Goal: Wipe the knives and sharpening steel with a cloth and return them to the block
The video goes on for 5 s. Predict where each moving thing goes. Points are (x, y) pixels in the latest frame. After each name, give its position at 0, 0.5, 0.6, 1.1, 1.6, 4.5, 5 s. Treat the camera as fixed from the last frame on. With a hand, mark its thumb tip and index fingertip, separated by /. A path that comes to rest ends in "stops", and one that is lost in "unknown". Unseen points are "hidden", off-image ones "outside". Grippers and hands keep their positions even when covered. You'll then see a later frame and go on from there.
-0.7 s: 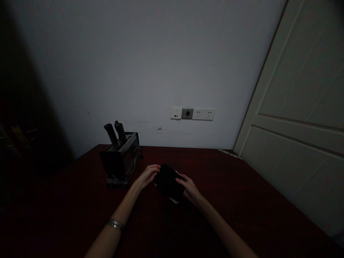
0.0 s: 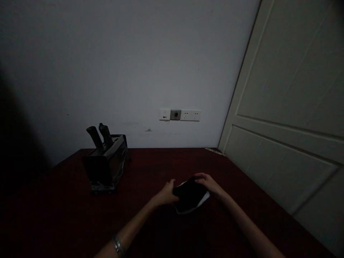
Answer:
black cloth with white edge: (190, 196) (231, 216) (235, 219) (237, 223) stops
black knife block: (106, 164) (106, 164) (106, 164) (106, 164) (106, 164) hidden (216, 167)
left hand: (177, 199)/(176, 180) (216, 222)/(217, 202) (219, 223)/(219, 202) (227, 220)/(218, 195) (160, 164)/(159, 142) unknown
right hand: (196, 181)/(195, 176) (234, 198)/(230, 194) (239, 201)/(235, 196) (244, 205)/(241, 192) (175, 174)/(175, 162) unknown

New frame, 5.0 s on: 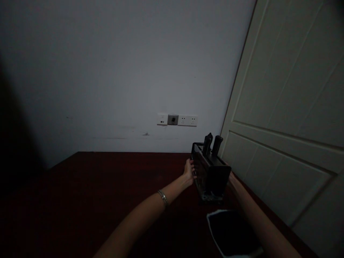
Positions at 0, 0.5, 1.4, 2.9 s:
left hand: (186, 161)/(192, 163) (145, 167)/(148, 166) (137, 184)/(140, 178) (136, 183)/(138, 178)

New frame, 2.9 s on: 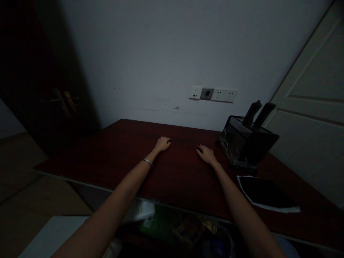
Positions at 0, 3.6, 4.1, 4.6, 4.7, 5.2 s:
black knife block: (248, 144) hidden hidden (145, 127) stops

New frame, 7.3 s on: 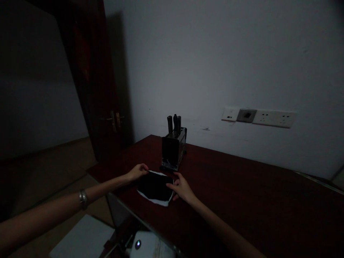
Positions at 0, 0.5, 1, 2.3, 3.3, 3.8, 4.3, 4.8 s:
black cloth with white edge: (156, 187) (158, 194) stops
left hand: (148, 173)/(147, 170) (176, 180)/(181, 179) (207, 173)/(206, 166) (205, 168)/(202, 163) (206, 169)/(203, 167) (201, 146)/(206, 144) (168, 118)/(166, 110) (167, 140)/(163, 134)
right hand: (166, 183)/(173, 173) (201, 172)/(198, 173) (237, 177)/(239, 174) (239, 182)/(241, 178) stops

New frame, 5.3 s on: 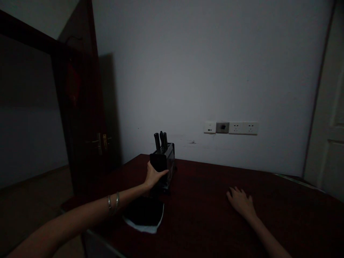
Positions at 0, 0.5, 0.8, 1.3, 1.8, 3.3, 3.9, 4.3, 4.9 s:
black-handled cleaver: (157, 143) (157, 143) (157, 143) (157, 143) (157, 143) (157, 141) (157, 135) (156, 133) (154, 126)
left hand: (166, 170)/(153, 160) (167, 169)/(153, 161) (166, 169)/(153, 161) (165, 170)/(153, 159) (147, 147)/(148, 149) (160, 143)/(161, 141) (159, 135)/(160, 134) (158, 128)/(158, 127) (156, 114)/(156, 114)

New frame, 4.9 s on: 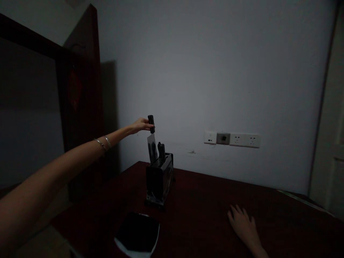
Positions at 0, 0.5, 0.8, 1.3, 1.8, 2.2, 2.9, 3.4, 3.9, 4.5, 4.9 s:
black cloth with white edge: (138, 234) (138, 234) (138, 234) (138, 234) (138, 234) (138, 234) (138, 234) (138, 234) (138, 234) (145, 237) (143, 234)
black-handled cleaver: (152, 138) (147, 129) (154, 131) (202, 164) (227, 178) (230, 186) (227, 200) (230, 200) (227, 201) (228, 210) (227, 211)
left hand: (154, 126)/(154, 126) (148, 111)/(148, 112) (157, 111)/(158, 112) (204, 150)/(205, 144) (234, 183)/(233, 175) (233, 193)/(235, 184) (229, 231)/(241, 229) (228, 236)/(242, 229) (189, 253)/(199, 252) (146, 229)/(142, 227) (143, 224)/(142, 222)
right hand: (230, 214)/(232, 208) (230, 214)/(231, 208) (237, 201)/(237, 199) (255, 183)/(238, 187) (244, 186)/(228, 194) (241, 187)/(232, 194) (232, 192)/(224, 203) (235, 193)/(229, 205) (237, 200)/(232, 214) (237, 210)/(234, 227) (236, 211)/(232, 230)

